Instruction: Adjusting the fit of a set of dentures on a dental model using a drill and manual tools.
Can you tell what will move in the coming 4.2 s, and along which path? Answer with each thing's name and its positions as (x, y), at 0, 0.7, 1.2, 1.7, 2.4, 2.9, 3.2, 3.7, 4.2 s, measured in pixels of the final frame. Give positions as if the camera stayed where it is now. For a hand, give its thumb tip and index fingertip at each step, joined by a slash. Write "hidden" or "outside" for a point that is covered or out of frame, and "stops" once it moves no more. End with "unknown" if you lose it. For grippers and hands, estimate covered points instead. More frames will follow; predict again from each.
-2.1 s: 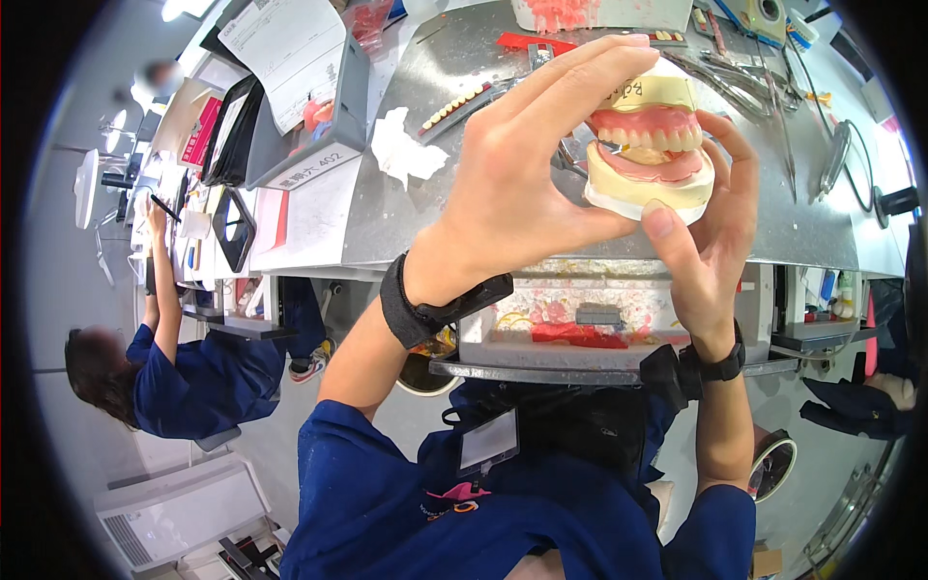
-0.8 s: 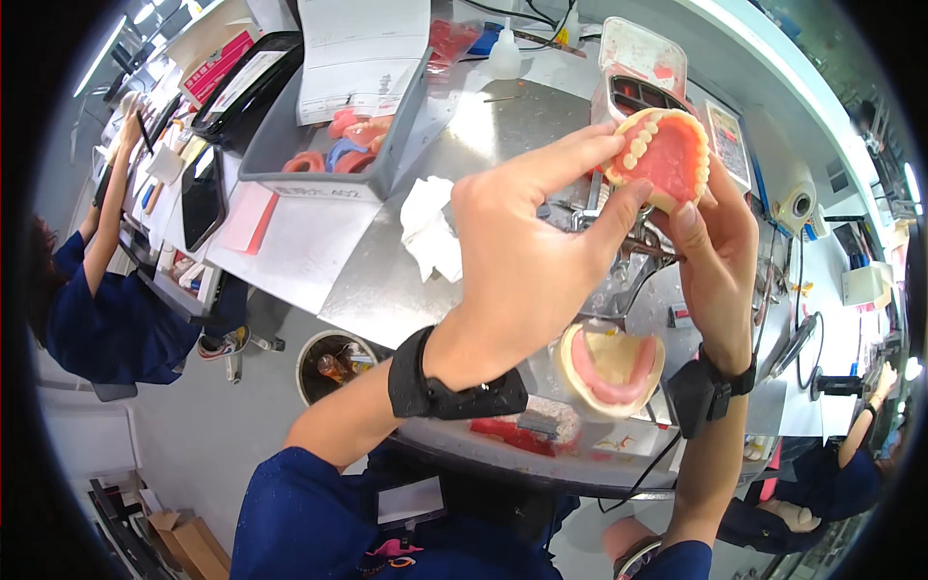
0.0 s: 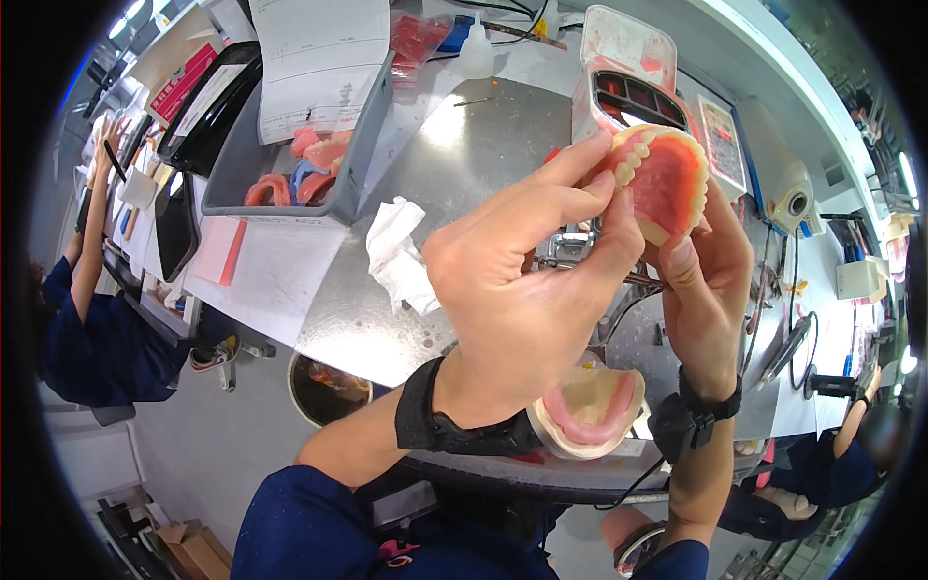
left hand: (623, 205)/(602, 194) (638, 196)/(615, 163) (639, 197)/(607, 189) (632, 193)/(603, 185) (631, 198)/(616, 164) (626, 193)/(612, 171) (627, 197)/(611, 166) (633, 191)/(615, 157) (646, 184)/(628, 159)

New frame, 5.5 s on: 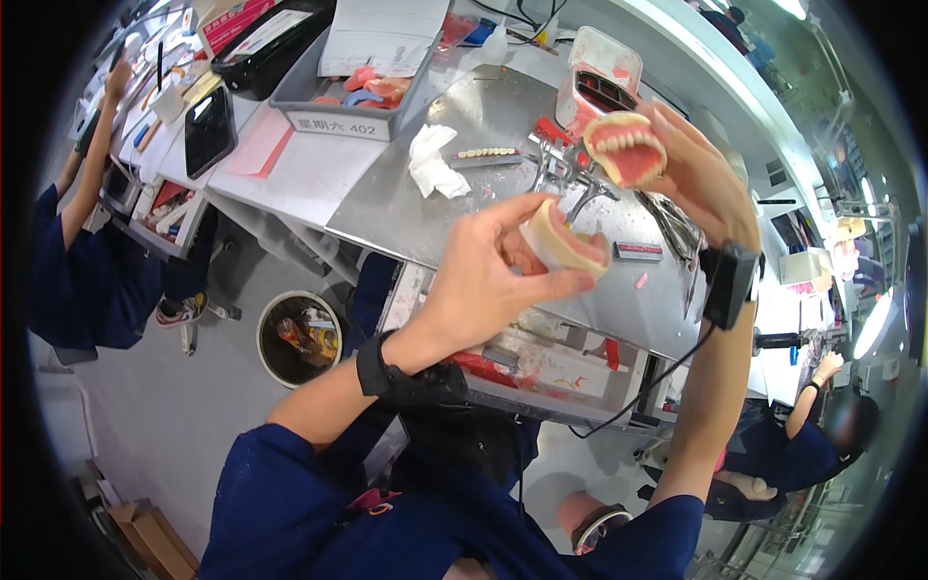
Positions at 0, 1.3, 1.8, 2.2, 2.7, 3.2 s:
left hand: (581, 288)/(563, 209) (506, 276)/(520, 223) (518, 246)/(521, 243) (522, 270)/(531, 233) (524, 293)/(532, 229) (514, 298)/(528, 234)
right hand: (651, 109)/(627, 111) (651, 123)/(637, 103) (574, 265)/(577, 254) (575, 263)/(580, 255) (543, 302)/(553, 278) (548, 293)/(549, 277)

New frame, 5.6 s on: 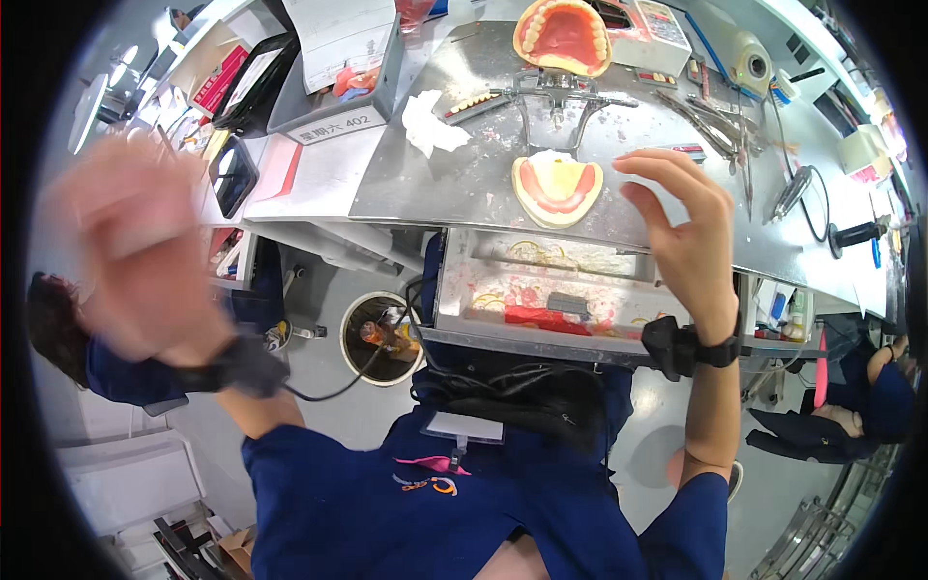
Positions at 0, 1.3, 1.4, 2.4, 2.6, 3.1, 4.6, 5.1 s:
hinged metal articulator with upper and lower denture models: (558, 104) (549, 107) (583, 101) (646, 152) (632, 153) (595, 159) (580, 158) (579, 156)
left hand: (158, 112)/(208, 87) (525, 48)/outside (598, 92)/outside (592, 189)/(668, 80) (589, 177)/(651, 87) (561, 205)/(621, 101) (583, 174)/(615, 105) (577, 185)/(616, 119)
right hand: (629, 192)/(620, 167) (522, 220)/(577, 155) (539, 212)/(597, 152) (618, 188)/(677, 121) (584, 207)/(674, 127) (558, 207)/(647, 139) (570, 204)/(645, 127) (570, 205)/(639, 129)

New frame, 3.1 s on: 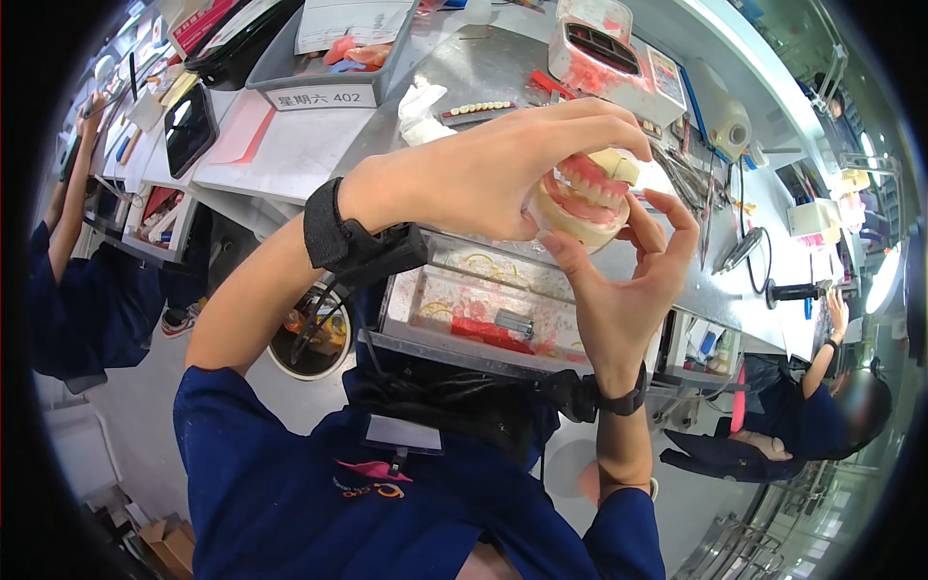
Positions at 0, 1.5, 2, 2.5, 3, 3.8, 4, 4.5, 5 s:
hinged metal articulator with upper and lower denture models: (587, 196) (574, 191) (573, 189) (534, 129) (572, 233) (595, 199) (601, 179) (594, 182) (593, 187)
slim metal wax carver: (714, 227) (714, 227) (714, 227) (714, 227) (700, 230) (746, 273) (744, 255) (736, 235) (734, 240)
left hand: (552, 234)/(643, 157) (582, 211)/(627, 154) (572, 219)/(624, 167) (575, 86)/(611, 73) (608, 218)/(624, 224) (596, 246)/(639, 194) (619, 232)/(660, 164) (610, 231)/(645, 159) (608, 234)/(648, 161)
right hand: (547, 235)/(646, 191) (560, 236)/(644, 178) (560, 237)/(638, 180) (441, 246)/(498, 191) (698, 226)/(707, 232) (722, 266)/(728, 248) (717, 248)/(720, 240) (701, 231)/(715, 231) (684, 235)/(709, 235)

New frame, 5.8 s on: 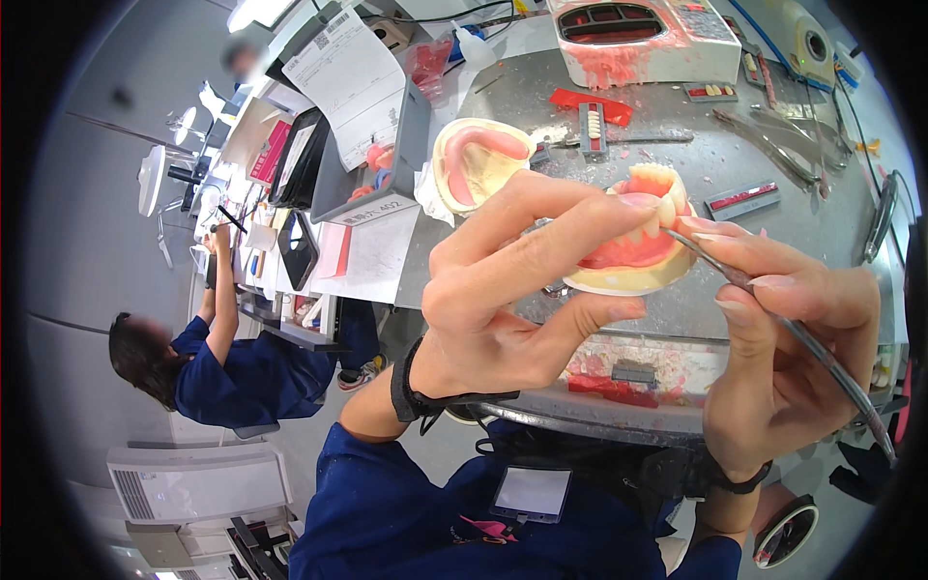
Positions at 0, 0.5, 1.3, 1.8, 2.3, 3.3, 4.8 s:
hinged metal articulator with upper and lower denture models: (609, 246) (594, 242) (578, 234) (575, 237) (566, 252) (628, 284) (629, 269)
slim metal wax carver: (790, 322) (725, 375) (696, 367) (696, 371) (736, 371) (777, 215) (697, 390)
left hand: (627, 304)/(642, 195) (592, 313)/(619, 284) (631, 339)/(644, 324) (642, 343)/(644, 319) (467, 246)/(468, 134) (606, 319)/(615, 211) (600, 320)/(642, 197)
right hand: (725, 293)/(764, 286) (680, 359)/(711, 203) (632, 357)/(650, 227) (629, 357)/(655, 226) (636, 346)/(666, 194) (657, 191)/(643, 136) (610, 342)/(687, 242)

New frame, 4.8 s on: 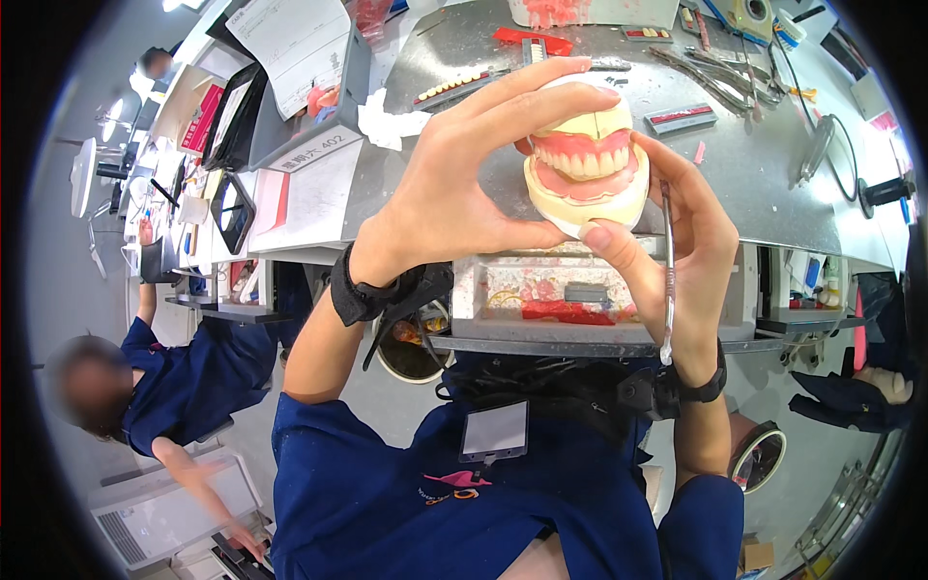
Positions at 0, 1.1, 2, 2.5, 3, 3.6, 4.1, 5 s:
hinged metal articulator with upper and lower denture models: (586, 162) (631, 160) (614, 162) stops
left hand: (559, 220)/(596, 94) (540, 247)/(534, 168) (551, 227)/(549, 199) (547, 229)/(556, 197) (558, 233)/(560, 203) (560, 215)/(559, 189) (561, 227)/(561, 197) (542, 210)/(540, 182)
right hand: (576, 231)/(636, 141) (746, 82)/(693, 53) (739, 96)/(695, 66) (763, 88)/(698, 58) (755, 89)/(693, 52) (756, 94)/(690, 57) stops

